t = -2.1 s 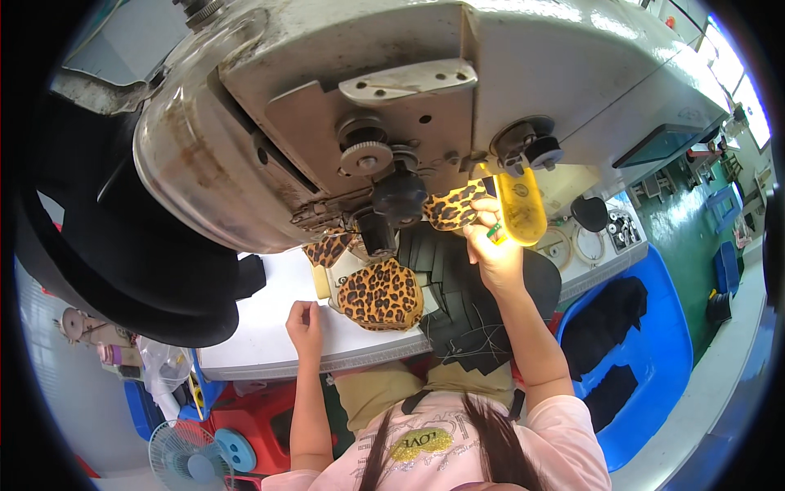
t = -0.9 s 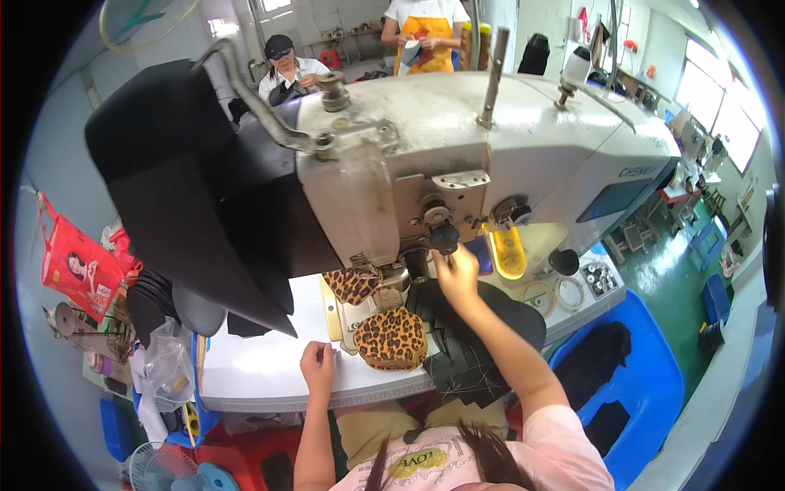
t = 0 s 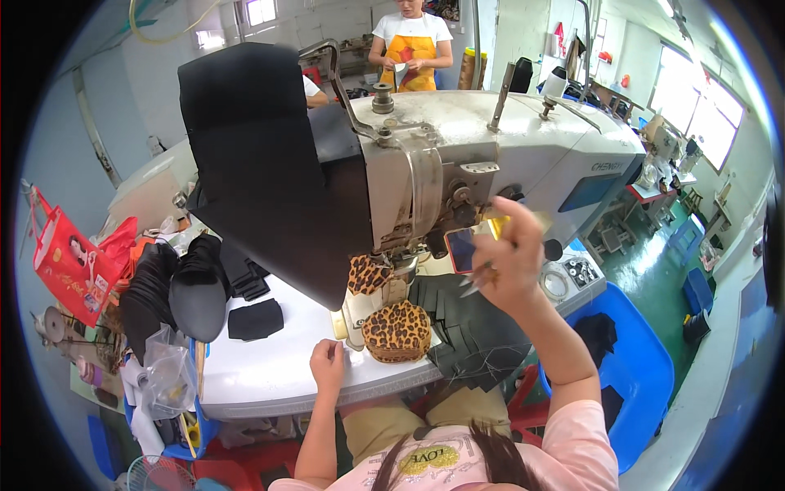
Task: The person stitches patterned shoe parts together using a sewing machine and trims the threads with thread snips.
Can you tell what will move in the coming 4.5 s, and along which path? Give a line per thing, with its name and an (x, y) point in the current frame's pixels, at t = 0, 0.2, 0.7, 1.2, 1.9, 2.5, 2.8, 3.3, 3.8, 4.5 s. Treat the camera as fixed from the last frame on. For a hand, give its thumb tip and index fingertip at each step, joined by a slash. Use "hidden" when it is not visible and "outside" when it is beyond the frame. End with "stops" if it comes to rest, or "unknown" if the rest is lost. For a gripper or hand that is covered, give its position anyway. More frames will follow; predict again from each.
thread snips: (473, 282) (473, 249) (464, 263) (476, 251) (475, 261) (488, 309) (426, 296) (419, 296) stops
black tension knob: (465, 215) (463, 216) (462, 215) (463, 218) (462, 220) (476, 226) stops
leopard-print shoe piece: (369, 274) (369, 274) (369, 274) (369, 274) (369, 274) (366, 276) (370, 278) (367, 281) (365, 283) (355, 291)
left hand: (337, 344)/(336, 350) (338, 345)/(336, 350) (335, 344)/(334, 350) (337, 347)/(335, 352) (335, 346)/(334, 351) (345, 274)/(362, 276) (354, 289)/(359, 274) (357, 281)/(357, 270) (362, 280)/(359, 270) (370, 300)/(364, 285)
right hand: (466, 249)/(475, 237) (450, 228)/(479, 210) (458, 243)/(457, 214) (446, 230)/(481, 223) (445, 230)/(475, 212) (453, 290)/(460, 274) (423, 292)/(412, 279) (428, 290)/(398, 271) (423, 289)/(396, 267) (422, 289)/(397, 269)

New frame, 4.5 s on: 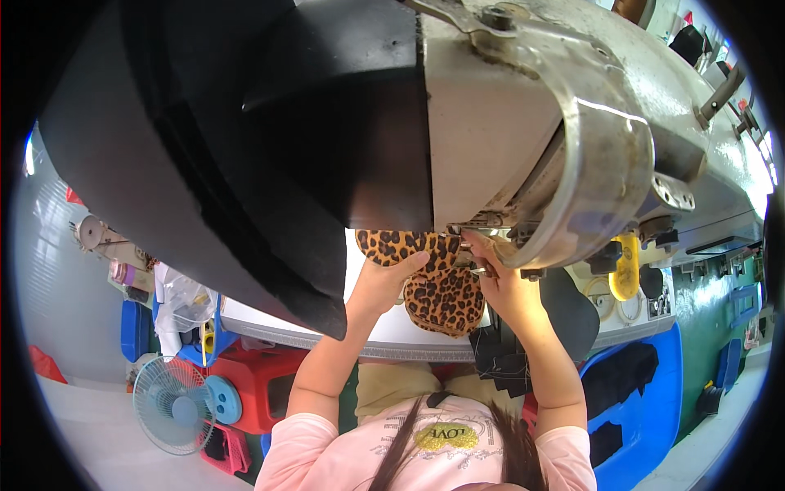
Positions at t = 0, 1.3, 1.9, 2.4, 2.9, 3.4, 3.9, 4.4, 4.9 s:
thread snips: (482, 271) (485, 270) (487, 269) (486, 295) (493, 307) (491, 295) (489, 283) (487, 271) (481, 270)
leopard-print shoe piece: (407, 248) (416, 264) (395, 229) (407, 225) hidden hidden hidden hidden hidden
leopard-print shoe piece: (443, 301) (443, 301) (443, 301) (449, 299) (437, 270) (429, 264) (416, 252) (425, 245) (417, 243)
left hand: (424, 259)/(422, 237) (445, 266)/(449, 261) (434, 226)/(435, 230) (441, 291)/(429, 271) (421, 239)/(422, 231) (411, 227)/(410, 216) (434, 257)/(432, 247) (426, 234)/(426, 225) (425, 239)/(423, 221)
right hand: (491, 263)/(469, 232) (487, 264)/(471, 237) (485, 257)/(473, 236) (471, 302)/(489, 280) (475, 251)/(478, 259) (470, 253)/(472, 259) (481, 260)/(481, 255) (493, 255)/(474, 236) (493, 268)/(468, 232)

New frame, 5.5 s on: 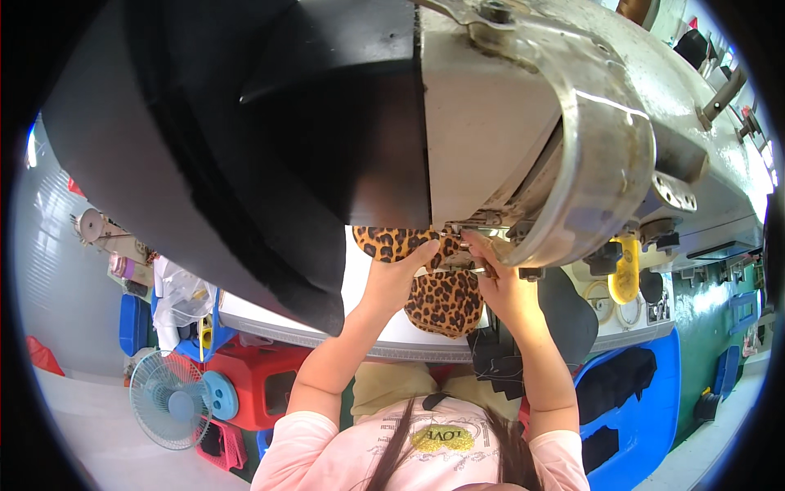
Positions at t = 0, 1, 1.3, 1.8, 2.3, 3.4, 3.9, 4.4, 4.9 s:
thread snips: (482, 270) (500, 287) (486, 303) (489, 308) hidden (478, 271) stops
leopard-print shoe piece: (444, 302) (444, 302) (447, 300) (438, 272) (428, 266) (424, 243) (402, 243) (397, 244) (405, 257)
left hand: (431, 243)/(426, 229) (425, 223)/(426, 236) (441, 292)/(424, 273) (425, 246)/(424, 239) (416, 232)/(416, 221) (420, 227)/(420, 215) (425, 251)/(424, 234) (430, 247)/(427, 236) (434, 256)/(443, 260)
right hand: (489, 264)/(468, 234) (477, 278)/(483, 264) (468, 309)/(485, 292) (474, 268)/(474, 271) (467, 256)/(467, 273) (493, 266)/(468, 235) (488, 262)/(470, 235) (487, 261)/(470, 234) (492, 268)/(470, 236)

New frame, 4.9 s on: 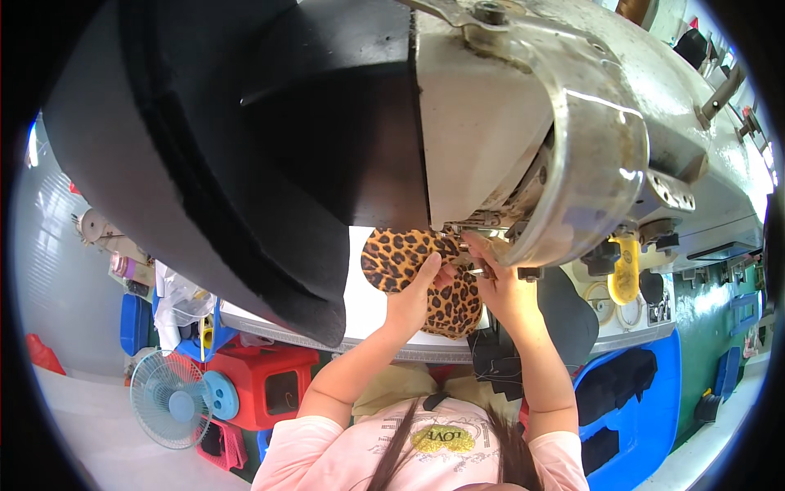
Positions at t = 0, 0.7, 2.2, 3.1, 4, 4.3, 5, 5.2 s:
thread snips: (480, 271) (482, 303) hidden (478, 274) (481, 271) (479, 272) (487, 276) (475, 300)
leopard-print shoe piece: (405, 258) (407, 233) hidden hidden hidden hidden hidden hidden
leopard-print shoe piece: (453, 307) (445, 300) (411, 252) (426, 243) (402, 245) (395, 245) (390, 230) (396, 233)
left hand: (434, 257)/(443, 261) (436, 291)/(420, 272) (431, 253)/(429, 242) (419, 228)/(420, 219) (428, 250)/(426, 236) (431, 245)/(431, 242) (427, 227)/(430, 233) (438, 272)/(429, 263)
right hand: (491, 269)/(470, 237) (469, 303)/(482, 287) (482, 261)/(485, 255) (489, 259)/(470, 237) (495, 264)/(468, 232) (494, 266)/(468, 232) (481, 264)/(476, 246) (465, 301)/(476, 288)

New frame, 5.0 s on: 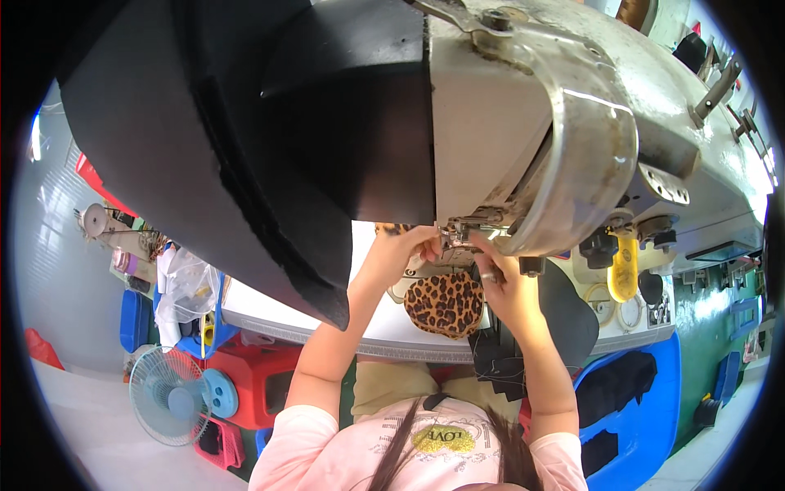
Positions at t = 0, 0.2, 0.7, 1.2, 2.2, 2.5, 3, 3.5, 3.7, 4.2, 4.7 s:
thread snips: (489, 276) (477, 300) (490, 309) (488, 297) (483, 272) (482, 272) (482, 270) (481, 271) (482, 270) (494, 293) (488, 293)
leopard-print shoe piece: (444, 303) (441, 304) (440, 278) (433, 263) (428, 242) (419, 243) (406, 245) (402, 251) (409, 255) (387, 227) (401, 238)
left hand: (431, 227)/(433, 233) (441, 272)/(431, 264) (428, 260)/(424, 259) (417, 229)/(419, 225) (422, 228)/(420, 214) (424, 232)/(422, 217) (428, 252)/(426, 237) (436, 253)/(433, 248) (439, 258)/(439, 255) (432, 227)/(434, 233) (440, 292)/(429, 274)
right hand: (483, 265)/(478, 247) (467, 301)/(478, 288) (480, 275)/(481, 280) (475, 257)/(474, 266) (497, 262)/(473, 234) (492, 264)/(470, 236) (493, 265)/(472, 233) (492, 266)/(470, 233) (494, 265)/(472, 233) (479, 287)/(483, 271) (477, 302)/(489, 278)

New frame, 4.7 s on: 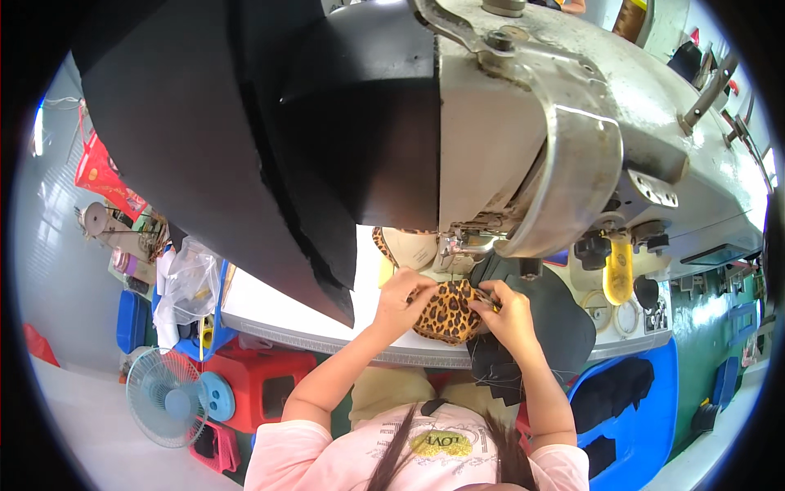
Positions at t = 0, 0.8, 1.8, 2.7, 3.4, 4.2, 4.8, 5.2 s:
thread snips: (487, 298) (490, 313) (500, 277) (479, 276) (481, 275) (480, 276) (486, 279) (483, 310)
leopard-print shoe piece: (446, 309) (442, 277) (422, 250) (428, 243) (411, 247) (409, 252) (393, 232) (403, 237)
left hand: (440, 297)/(430, 279) (429, 248)/(426, 246) (436, 259)/(432, 246) (422, 230)/(417, 214) (428, 258)/(428, 247) (437, 255)/(437, 255) (431, 226)/(434, 229) (447, 306)/(431, 284)
right hand: (476, 307)/(488, 283) (475, 267)/(477, 278) (490, 262)/(486, 250) (491, 266)/(471, 238) (494, 272)/(473, 239) (494, 271)/(472, 240) (484, 270)/(476, 246) (472, 315)/(487, 300)

